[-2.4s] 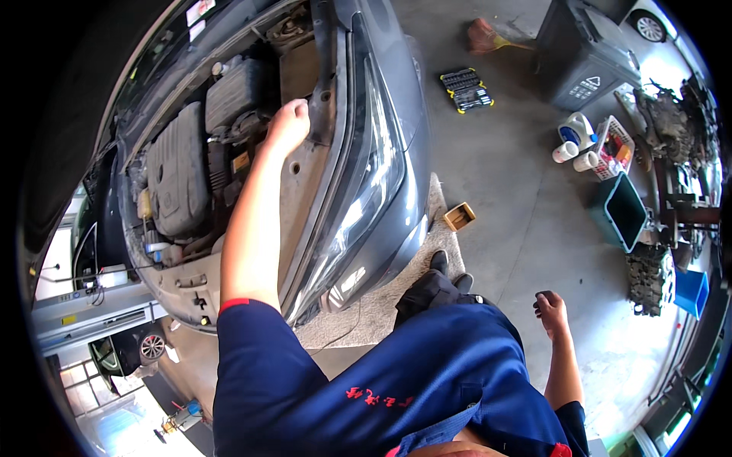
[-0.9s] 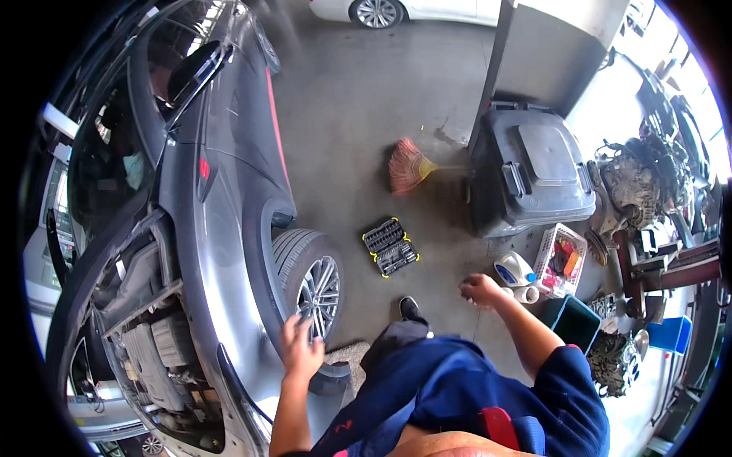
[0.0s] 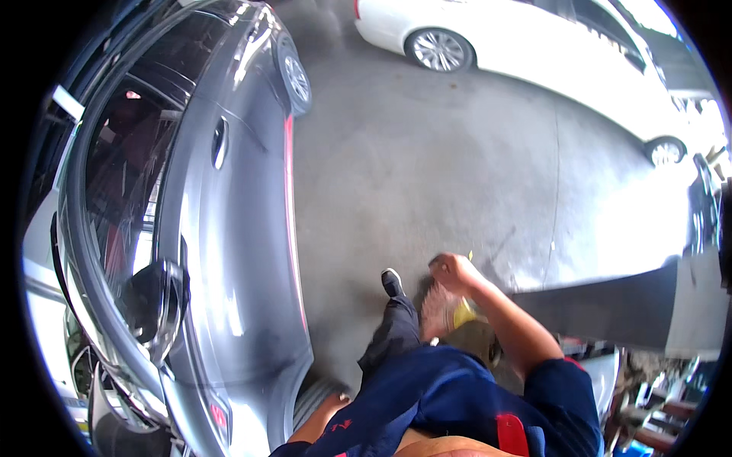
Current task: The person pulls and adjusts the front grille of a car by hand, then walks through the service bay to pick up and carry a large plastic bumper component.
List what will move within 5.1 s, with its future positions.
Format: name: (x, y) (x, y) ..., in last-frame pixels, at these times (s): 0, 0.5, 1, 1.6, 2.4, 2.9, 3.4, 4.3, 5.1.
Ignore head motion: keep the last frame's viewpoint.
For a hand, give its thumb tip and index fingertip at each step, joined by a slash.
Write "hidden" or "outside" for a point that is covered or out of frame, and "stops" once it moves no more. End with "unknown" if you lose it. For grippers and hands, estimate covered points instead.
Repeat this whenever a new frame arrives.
left hand: (350, 394)/(348, 394) (318, 165)/(321, 167) (319, 141)/(321, 147) (305, 66)/(304, 70) (305, 37)/(303, 41) (310, 13)/(309, 16) (329, 4)/(327, 6) outside outside
right hand: (439, 270)/(439, 266) (493, 241)/(492, 245) (413, 84)/(414, 88) (401, 60)/(401, 61) (339, 3)/(341, 4) outside outside outside outside

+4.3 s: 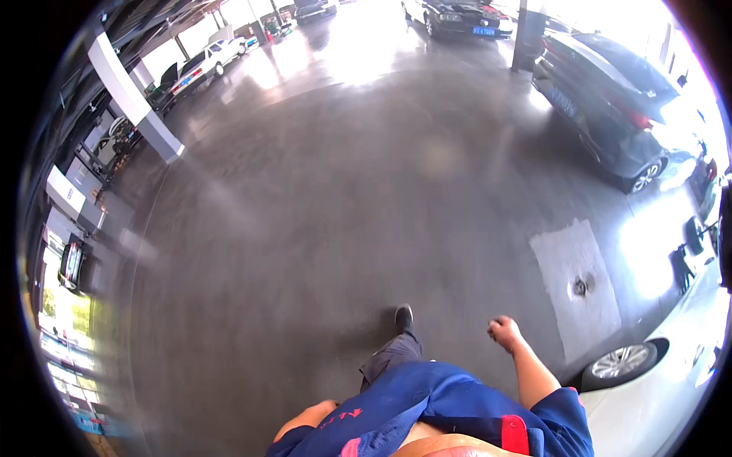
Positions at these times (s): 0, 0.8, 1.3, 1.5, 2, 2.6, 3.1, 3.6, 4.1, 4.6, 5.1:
left hand: (341, 406)/(339, 407) (355, 181)/(352, 189) (375, 77)/(375, 80) (383, 61)/(385, 63) (405, 64)/(403, 65) (429, 29)/(430, 31) (439, 36)/(438, 38) (453, 21)/(453, 23) (469, 28)/(468, 30) (496, 25)/(495, 27) (516, 29)/(516, 30)
right hand: (490, 326)/(490, 329) (457, 126)/(457, 131) (457, 96)/(457, 100) (456, 94)/(456, 97) (466, 47)/(466, 49) (472, 54)/(471, 55) (487, 31)/(487, 33) (490, 34)/(489, 36) (501, 27)/(501, 29) (518, 31)/(518, 32) (537, 39)/(537, 40)

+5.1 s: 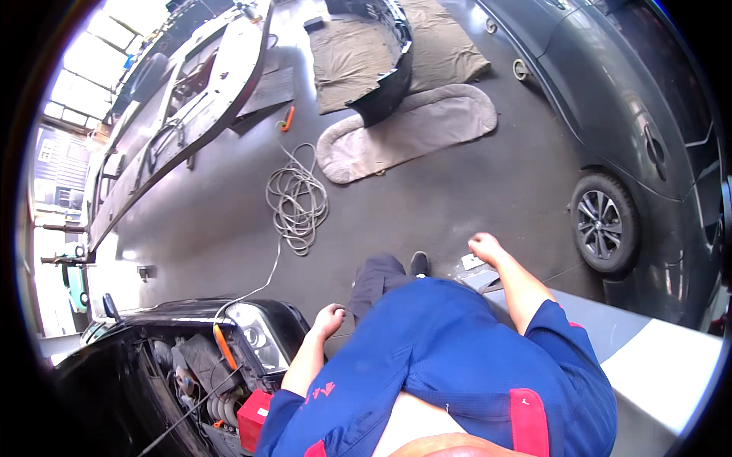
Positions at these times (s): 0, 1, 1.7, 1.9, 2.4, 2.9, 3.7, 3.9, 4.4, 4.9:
beige plush seat cushion mat: (408, 133) (408, 133) (408, 133) (408, 133) (408, 133) (436, 140) (443, 157) (435, 152) (320, 245) (433, 416)
left hand: (338, 310)/(341, 310) (369, 115)/(369, 121) (501, 202)/(505, 212) (518, 214)/(519, 225) (524, 219)/(524, 234) (542, 220)/(542, 234) (482, 167)/(484, 170) (448, 167)/(444, 162) (400, 285)/(387, 279) (490, 423)/(518, 426)
right hand: (470, 245)/(469, 246) (503, 85)/(503, 90) (512, 112)/(513, 116) (506, 126)/(508, 127) (488, 119)/(500, 120) (493, 129)/(493, 135) (501, 136)/(500, 135) (451, 104)/(443, 107) (239, 92)/(222, 149) outside

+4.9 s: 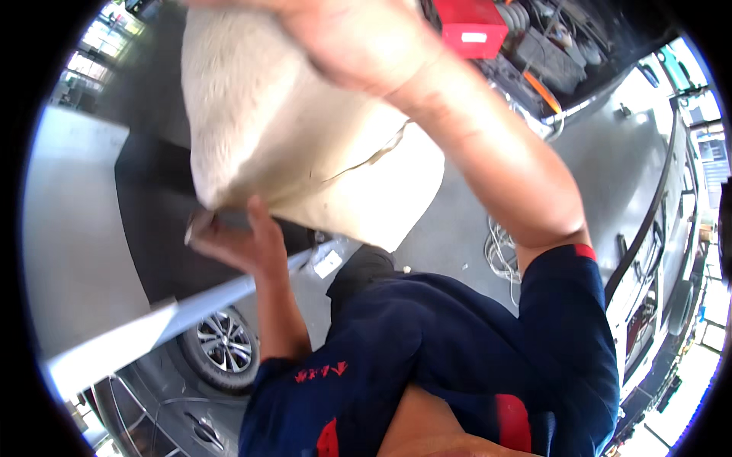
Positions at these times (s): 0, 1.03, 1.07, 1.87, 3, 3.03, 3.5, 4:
beige plush seat cushion mat: (309, 126) (213, 36) (213, 35) outside outside outside outside outside
left hand: (250, 191)/(214, 202) (155, 40)/(152, 49) (158, 35)/(156, 42) outside outside outside outside outside
right hand: outside/(181, 10) (296, 5)/(299, 12) outside/(302, 6) outside outside outside outside outside

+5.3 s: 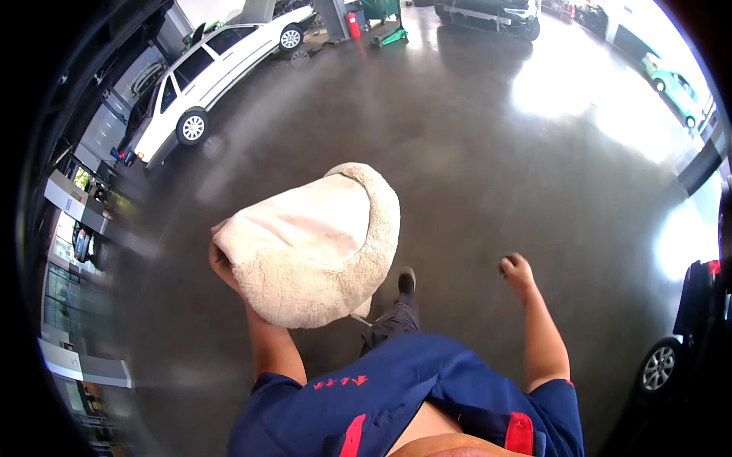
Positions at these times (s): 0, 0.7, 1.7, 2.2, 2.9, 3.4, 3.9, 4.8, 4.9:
beige plush seat cushion mat: (311, 249) (377, 107) (394, 28) (406, 7) outside outside outside outside (464, 7)
left hand: (258, 209)/(257, 203) (356, 46)/(357, 46) outside outside outside outside outside outside (454, 9)/(453, 9)
right hand: (505, 260)/(503, 264) (505, 317)/(505, 319) (519, 159)/(519, 159) (486, 37)/(487, 41) outside outside outside outside (485, 2)/(485, 6)

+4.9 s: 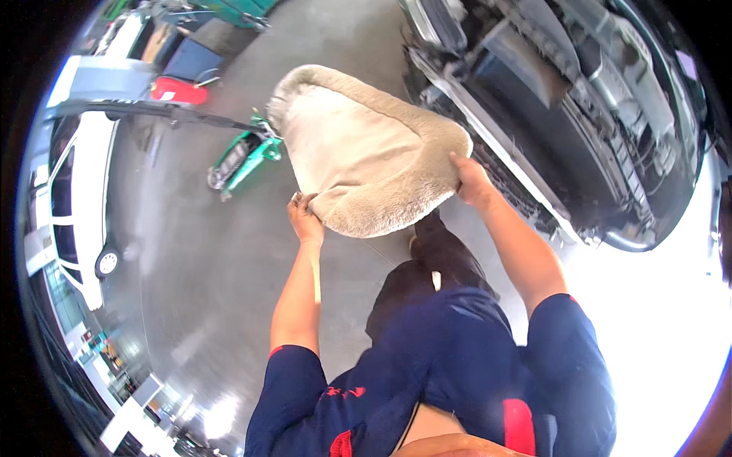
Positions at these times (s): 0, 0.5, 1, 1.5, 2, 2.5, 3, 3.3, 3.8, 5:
beige plush seat cushion mat: (366, 152) (393, 199) (445, 217) (459, 211) (459, 211) (459, 211) (459, 211) (459, 211) hidden hidden
left hand: (315, 205)/(315, 195) (381, 247)/(380, 241) (448, 253)/(445, 241) (478, 287)/(475, 276) (407, 277)/(405, 273) (382, 299)/(378, 298) (509, 329)/(505, 325) (528, 353)/(524, 348) (533, 415)/(531, 411) (535, 445)/(534, 443)
right hand: (450, 153)/(445, 154) (466, 216)/(464, 217) (508, 233)/(504, 233) (527, 266)/(525, 265) (479, 370)/(475, 370) (437, 391)/(433, 387) (453, 416)/(453, 411) (424, 412)/(422, 409) (440, 412)/(438, 407) (479, 455)/(477, 454)

